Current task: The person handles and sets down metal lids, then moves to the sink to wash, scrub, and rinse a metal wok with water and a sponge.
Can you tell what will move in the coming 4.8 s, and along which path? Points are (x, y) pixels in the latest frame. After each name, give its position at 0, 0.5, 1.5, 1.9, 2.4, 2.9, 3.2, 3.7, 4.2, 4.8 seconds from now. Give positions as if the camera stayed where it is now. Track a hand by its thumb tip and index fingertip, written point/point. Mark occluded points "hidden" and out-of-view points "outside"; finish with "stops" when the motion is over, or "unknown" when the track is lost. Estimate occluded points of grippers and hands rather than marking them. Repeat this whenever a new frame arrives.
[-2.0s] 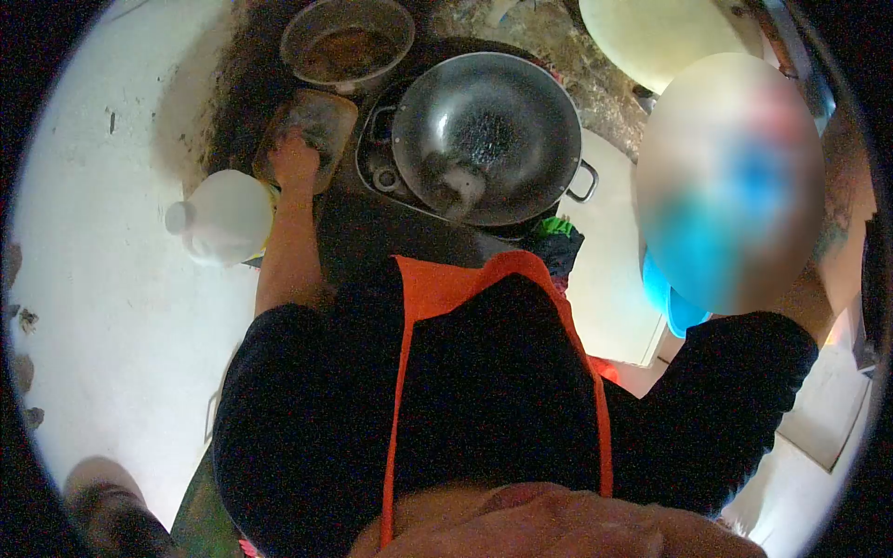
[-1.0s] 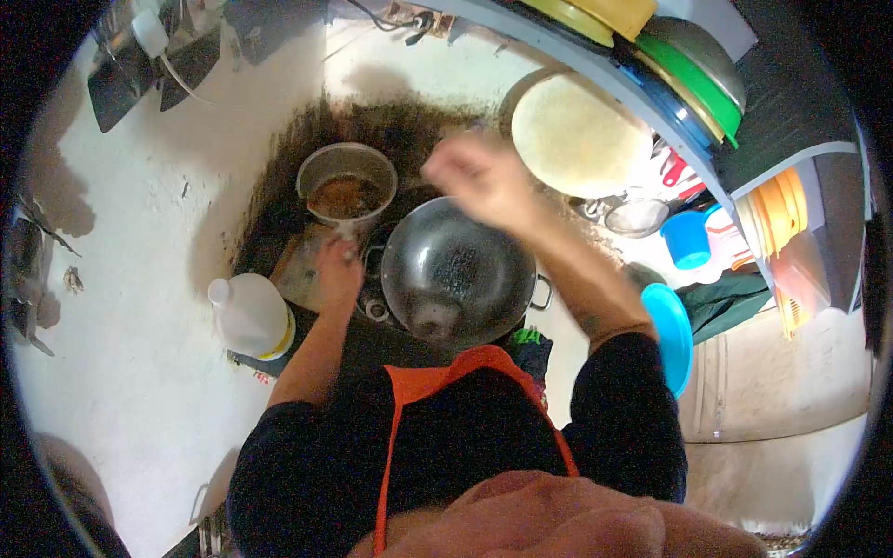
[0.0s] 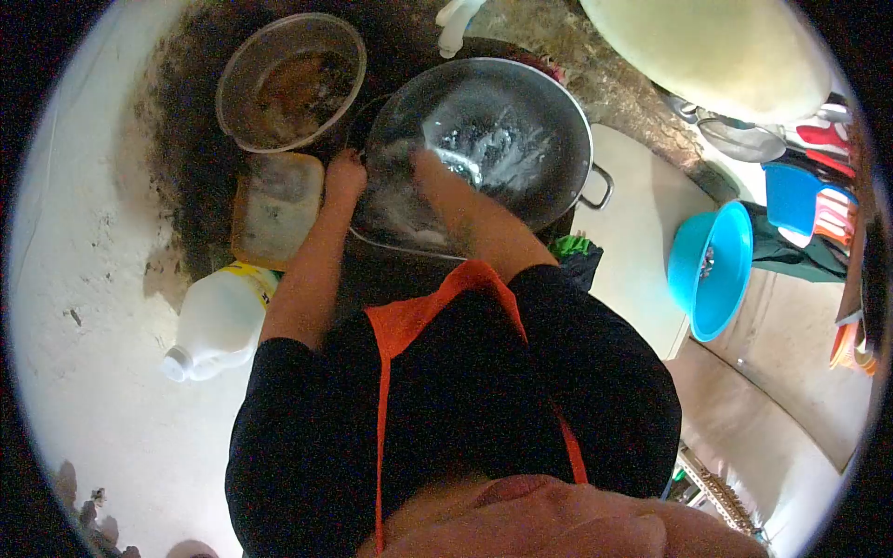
small soapy scouring sponge: (405, 156) (433, 110) (441, 169) (442, 196) (432, 87) (398, 134) (518, 167) (552, 141) (507, 209) (532, 101)
left hand: (359, 156)/(351, 151) (365, 175)/(352, 160) (370, 176)/(351, 158) (367, 177)/(352, 158) (370, 181)/(351, 159) (372, 177)/(356, 157) (377, 176)/(357, 156) (376, 181)/(353, 157) stops
right hand: (407, 133)/(417, 130) (441, 110)/(446, 106) (447, 173)/(450, 162) (437, 201)/(458, 188) (431, 106)/(453, 95) (409, 183)/(411, 161) (499, 159)/(490, 152) (540, 161)/(535, 135) (492, 217)/(489, 206) (548, 131)/(532, 115)

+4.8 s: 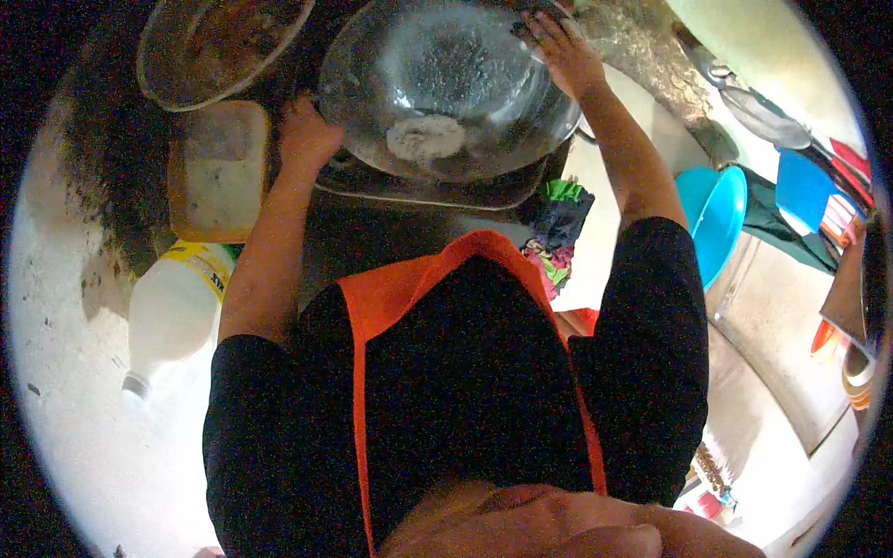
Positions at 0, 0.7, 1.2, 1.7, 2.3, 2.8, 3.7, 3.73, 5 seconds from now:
large two-handled metal wok: (451, 84) (449, 77) (455, 76) (457, 75) (469, 84) (508, 159) (586, 228) (568, 214) (418, 189)
small soapy scouring sponge: (530, 28) outside outside (464, 14) (541, 66) (593, 99) (650, 253) (649, 259) (312, 95)
left hand: (337, 123)/(305, 95) (333, 125)/(304, 95) (337, 129)/(306, 92) (342, 128)/(311, 96) (484, 27)/outside (524, 68)/(523, 53) (571, 219)/(575, 203) (550, 214)/(550, 196) (394, 253)/(376, 207)
right hand: (547, 63)/(529, 44) (395, 58)/(412, 33) (377, 52)/(397, 31) (472, 41)/(447, 16) (540, 90)/(523, 70) (608, 105)/(614, 71) (663, 268)/(664, 227) (643, 273)/(657, 237) (324, 108)/(324, 98)

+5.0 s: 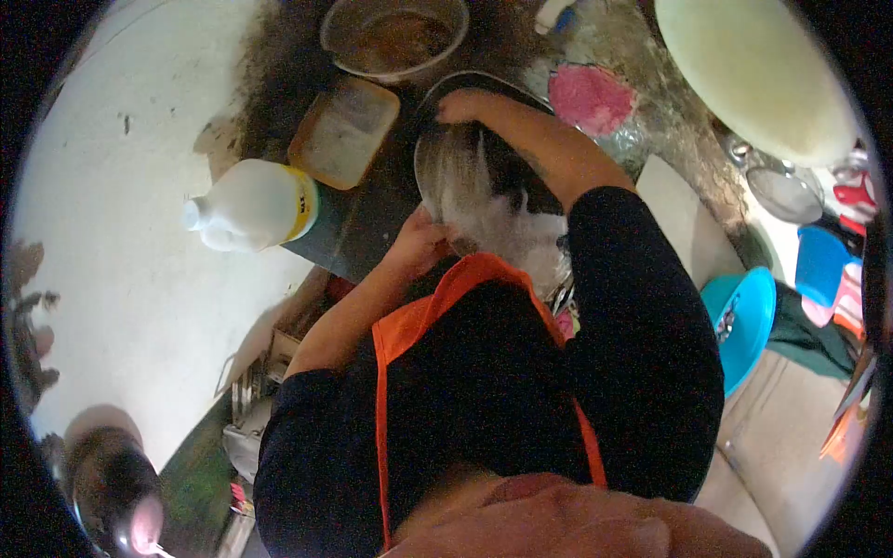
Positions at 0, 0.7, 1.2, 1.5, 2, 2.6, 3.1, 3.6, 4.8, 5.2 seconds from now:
large two-handled metal wok: (491, 188) (519, 169) (537, 162) (524, 149) (561, 156) (517, 180) (538, 164) (533, 139) stops
small soapy scouring sponge: (435, 112) (590, 226) (624, 228) (641, 229) (663, 231) (584, 162) (636, 186) (629, 125) (540, 49) (543, 84)
left hand: (458, 227)/(456, 194) (534, 223)/(539, 206) (461, 160)/(485, 138) (535, 218)/(582, 194) (497, 259)/(560, 199) (403, 223)/(453, 208) (423, 132)/(438, 133) (484, 26)/(488, 33) (526, 52)/(544, 59) (522, 40)/(548, 49)
right hand: (441, 123)/(442, 118) (580, 232)/(599, 215) (641, 217)/(633, 203) (617, 208)/(621, 190) (664, 211)/(653, 197) (584, 193)/(568, 161) (632, 177)/(618, 166) (623, 128)/(628, 122) (536, 9)/(537, 27) (518, 60)/(516, 56)

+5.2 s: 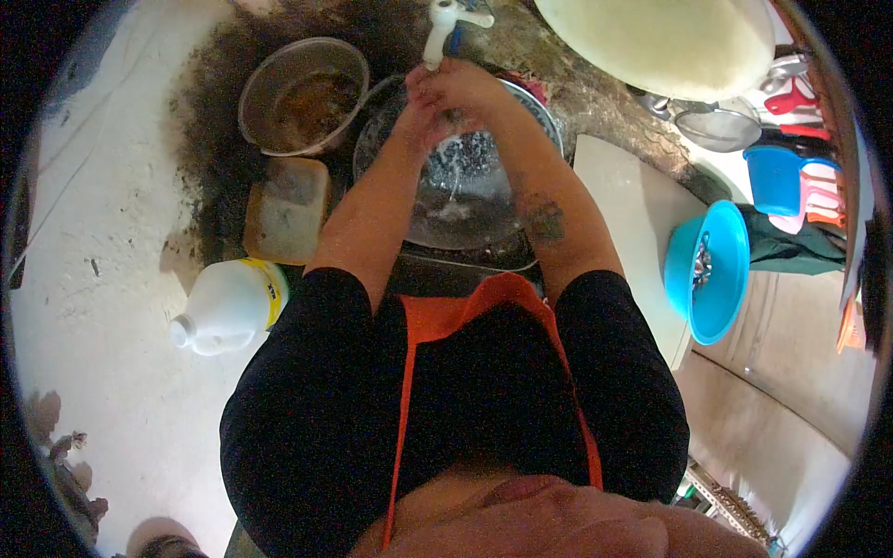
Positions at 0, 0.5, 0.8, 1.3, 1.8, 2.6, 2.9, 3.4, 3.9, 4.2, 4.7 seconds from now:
dark cleaning rag with a green patch: (575, 278) (575, 278) (575, 278) (568, 282) (657, 316) (619, 169) (557, 274) (621, 331) (663, 355) (657, 294) (519, 289)
left hand: (418, 78)/(446, 76) (445, 60)/(440, 68) (383, 123)/(363, 116) (416, 168)/(404, 147) (418, 60)/(419, 63) (444, 66)/(448, 69) (429, 78)/(429, 72) (420, 75)/(424, 76) (398, 56)/(408, 57) (423, 76)/(420, 68) (441, 101)/(440, 92)
right hand: (419, 100)/(417, 96) (490, 187)/(490, 185) (495, 264)/(491, 253) (567, 271)/(577, 267) (633, 299)/(655, 311) (596, 180)/(604, 163) (542, 267)/(545, 257) (613, 326)/(627, 321) (657, 349)/(664, 353) (636, 292)/(654, 290) (515, 316)/(506, 302)

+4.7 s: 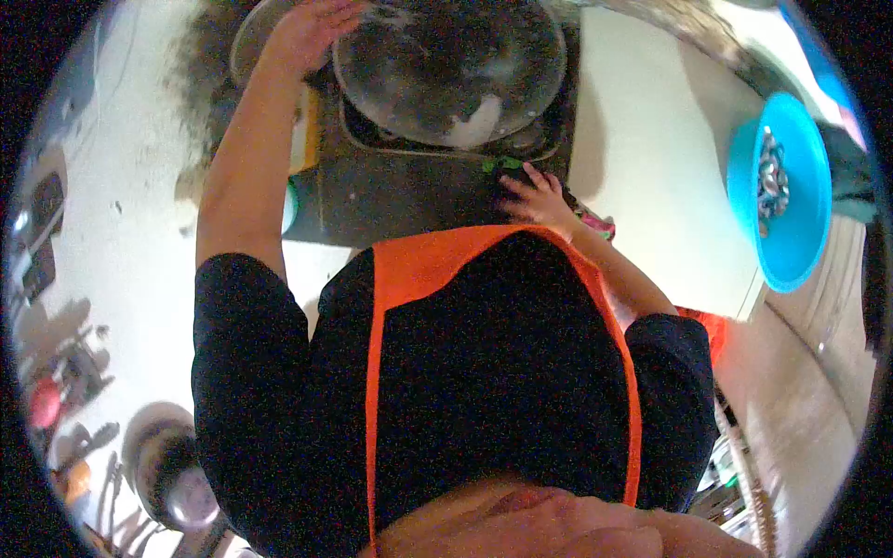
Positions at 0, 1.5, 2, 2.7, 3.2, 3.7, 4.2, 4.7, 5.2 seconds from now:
dark cleaning rag with a green patch: (516, 177) (369, 6) outside outside outside (338, 1) (368, 44) (415, 116) (581, 196)
left hand: outside outside outside outside outside outside (433, 22)/(416, 40) (451, 82)/(447, 96) (512, 141)/(514, 135)
right hand: (518, 211)/(506, 194) outside outside outside outside outside (358, 88)/(362, 79) (345, 159)/(338, 149) (613, 157)/(625, 156)

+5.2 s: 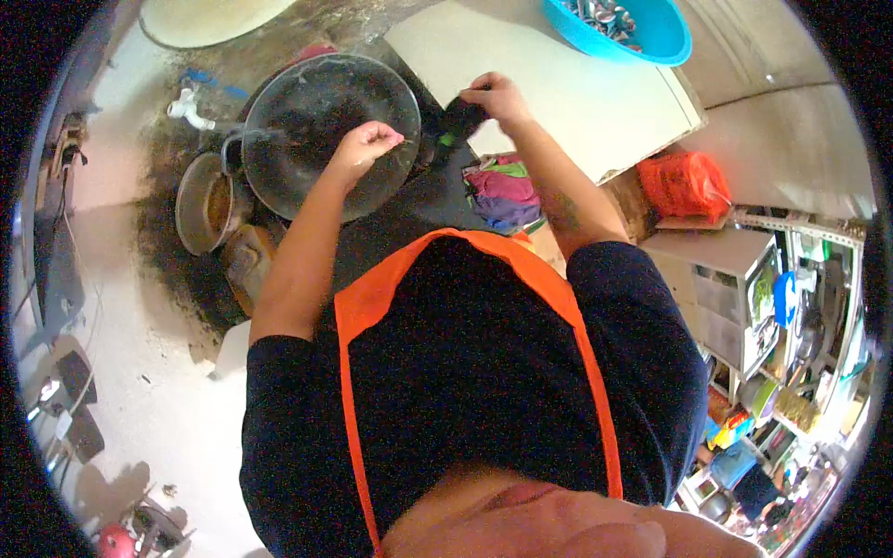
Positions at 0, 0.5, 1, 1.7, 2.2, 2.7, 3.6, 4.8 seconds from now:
large two-handled metal wok: (331, 137) (331, 137) (331, 137) (332, 141) (306, 139) (319, 96) (356, 113) (291, 105)
dark cleaning rag with a green patch: (455, 126) (492, 118) (457, 132) stops
left hand: (391, 139)/(391, 136) (242, 127)/(242, 125) (235, 99)/(247, 100) (265, 179)/(263, 177) (246, 144)/(241, 150) (245, 111)/(239, 117) (238, 143)/(247, 157) (210, 163)/(218, 167)
right hand: (461, 93)/(469, 86) (493, 136)/(503, 126) (334, 86)/(340, 95) (211, 132)/(210, 157) (236, 126)/(231, 112) (255, 57)/(256, 48) (446, 44)/(444, 51) (262, 171)/(270, 146)

